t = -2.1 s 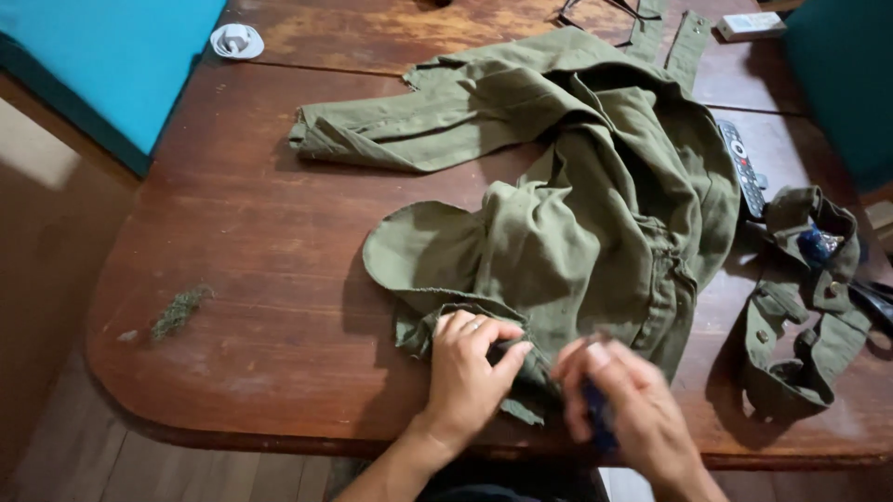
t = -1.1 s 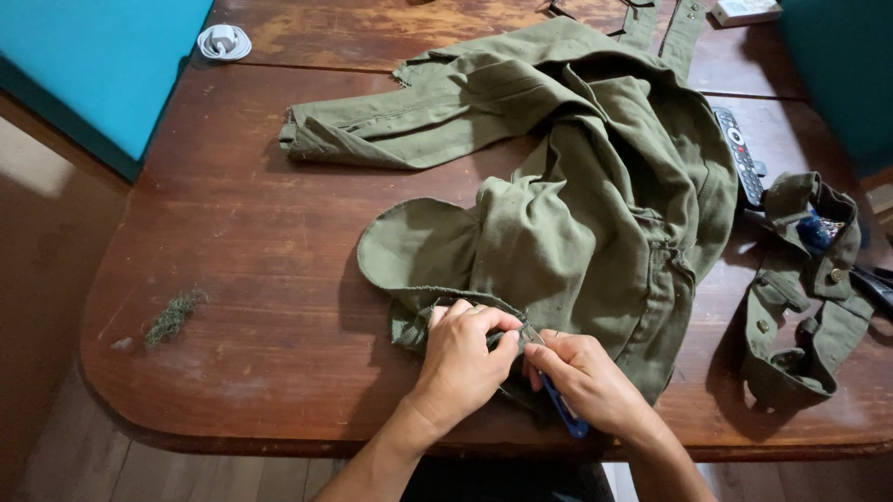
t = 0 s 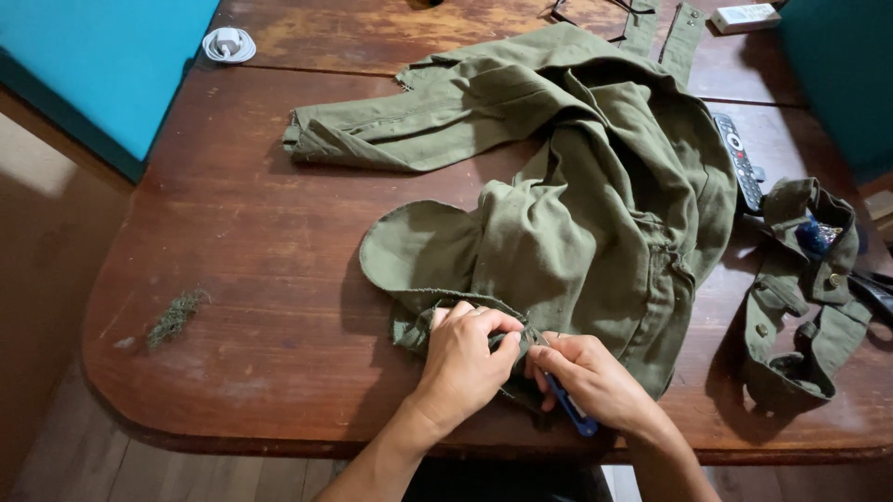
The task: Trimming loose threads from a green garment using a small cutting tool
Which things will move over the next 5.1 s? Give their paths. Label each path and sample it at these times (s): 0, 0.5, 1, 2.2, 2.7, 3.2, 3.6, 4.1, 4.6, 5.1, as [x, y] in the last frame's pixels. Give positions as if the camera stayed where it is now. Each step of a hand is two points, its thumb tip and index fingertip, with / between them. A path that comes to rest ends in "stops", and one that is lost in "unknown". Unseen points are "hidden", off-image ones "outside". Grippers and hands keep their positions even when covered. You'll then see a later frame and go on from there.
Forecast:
left hand: [512, 335]/[519, 335] [512, 334]/[518, 335] [511, 334]/[518, 335] [521, 338]/[520, 326] [530, 332]/[524, 337] [518, 318]/[516, 328] [521, 319]/[522, 322] [521, 327]/[516, 343] [515, 320]/[513, 328] [532, 328]/[518, 339]
right hand: [528, 349]/[545, 389] [527, 350]/[542, 386] [526, 350]/[544, 384] [543, 352]/[556, 389] [549, 348]/[563, 387] stops

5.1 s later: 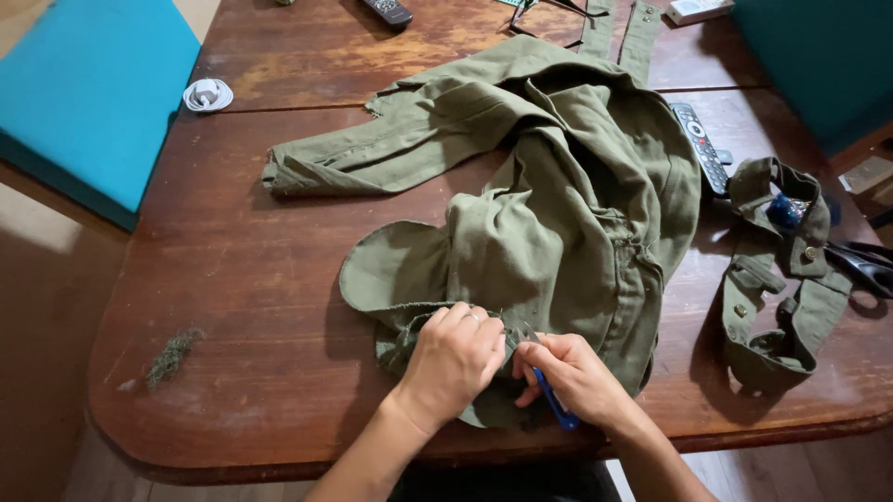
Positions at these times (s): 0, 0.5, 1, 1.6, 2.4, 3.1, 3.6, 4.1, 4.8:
blue thread snips: [544, 383] [545, 383] [544, 383] [544, 383] [543, 383] [543, 381] [541, 382] [583, 374] [554, 358]
olive green garment: [540, 216] [540, 217] [539, 217] [540, 217] [539, 216] [540, 216] [539, 217] [566, 200] [526, 190]
left hand: [501, 333]/[488, 345] [484, 318]/[486, 326] [503, 331]/[498, 331] [486, 325]/[486, 330] [494, 326]/[490, 333] [489, 320]/[486, 325] [479, 306]/[482, 312] [210, 322]/[215, 326] [151, 370]/[152, 350]
right hand: [519, 346]/[534, 384] [520, 347]/[534, 385] [519, 348]/[534, 383] [519, 347]/[534, 384] [518, 348]/[531, 383] [518, 349]/[531, 382] [517, 351]/[530, 383] [559, 339]/[555, 369] [536, 330]/[534, 362]

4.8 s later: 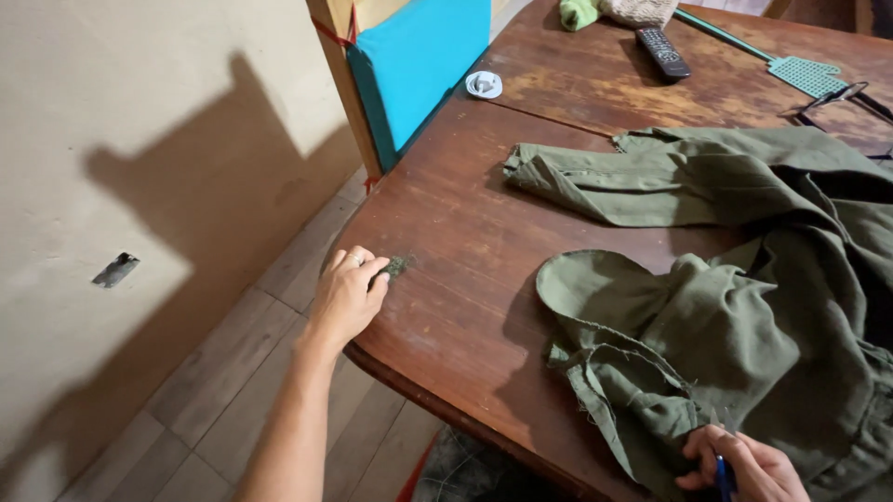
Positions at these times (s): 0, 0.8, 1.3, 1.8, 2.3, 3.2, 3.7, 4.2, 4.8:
blue thread snips: [721, 467] [721, 473] [719, 481] outside outside outside outside [814, 500] outside
olive green garment: [774, 286] [775, 288] [777, 293] [806, 322] [789, 318] [794, 324] stops
left hand: [382, 275]/[385, 260] [373, 253]/[387, 239] [393, 253]/[398, 247] [635, 378]/[649, 353] [713, 466]/[715, 462] [742, 489]/[725, 478] [725, 474]/[715, 464] stops
right hand: [712, 427]/[693, 458] [714, 431]/[694, 460] [712, 430]/[686, 458] [783, 462]/[753, 480] outside [772, 500]/[764, 501] outside [797, 481]/outside [762, 493]/outside

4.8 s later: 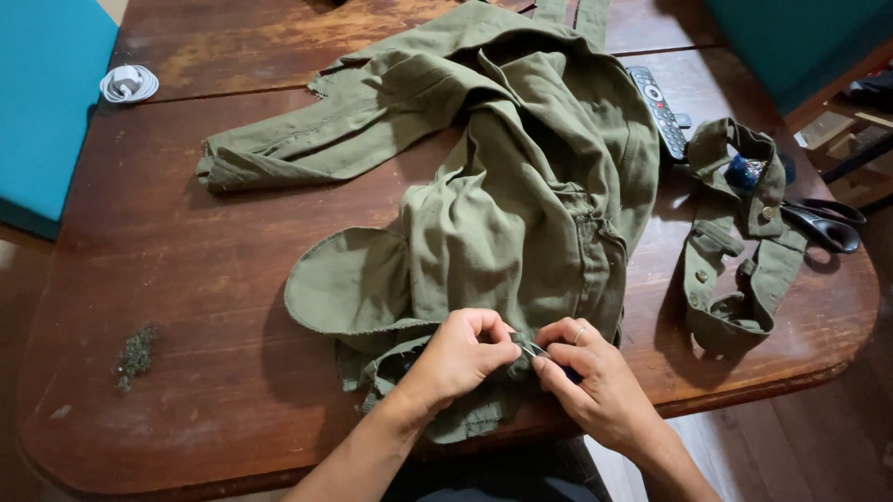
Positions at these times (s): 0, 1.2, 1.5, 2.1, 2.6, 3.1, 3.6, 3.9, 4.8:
blue thread snips: [555, 364] [562, 358] [600, 332] [544, 376] [540, 371] [538, 369] [545, 373] stops
left hand: [515, 352]/[505, 353] [510, 352]/[506, 356] [507, 369]/[516, 366] [497, 348]/[504, 351] stops
right hand: [537, 360]/[549, 386] [549, 350]/[557, 383] [600, 329]/[583, 358] [530, 375]/[540, 406] [526, 367]/[534, 399] [526, 364]/[531, 382] [529, 368]/[542, 398] [526, 367]/[538, 391] [532, 362]/[543, 391]

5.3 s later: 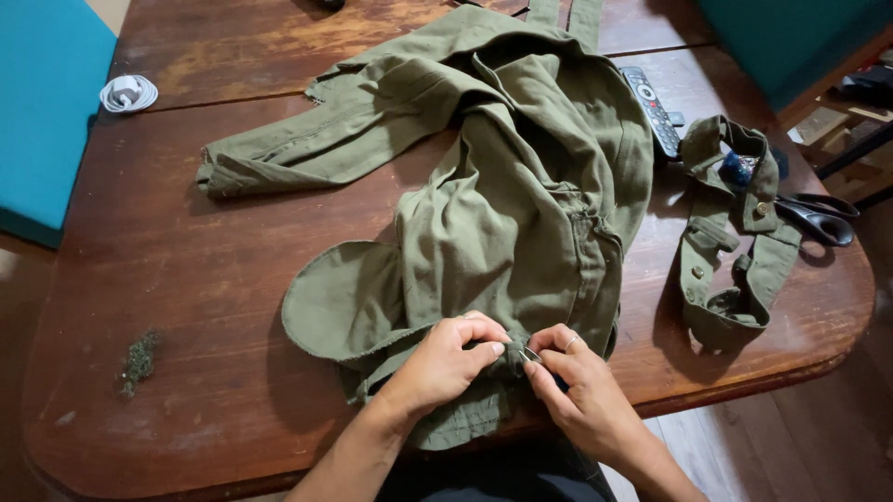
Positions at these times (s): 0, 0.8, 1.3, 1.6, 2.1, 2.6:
blue thread snips: [544, 370] [548, 348] [547, 371] stops
right hand: [529, 364]/[540, 387] [538, 341]/[538, 362] [530, 369]/[545, 389] [528, 369]/[539, 386] [528, 366]/[539, 386] [526, 362]/[538, 380]

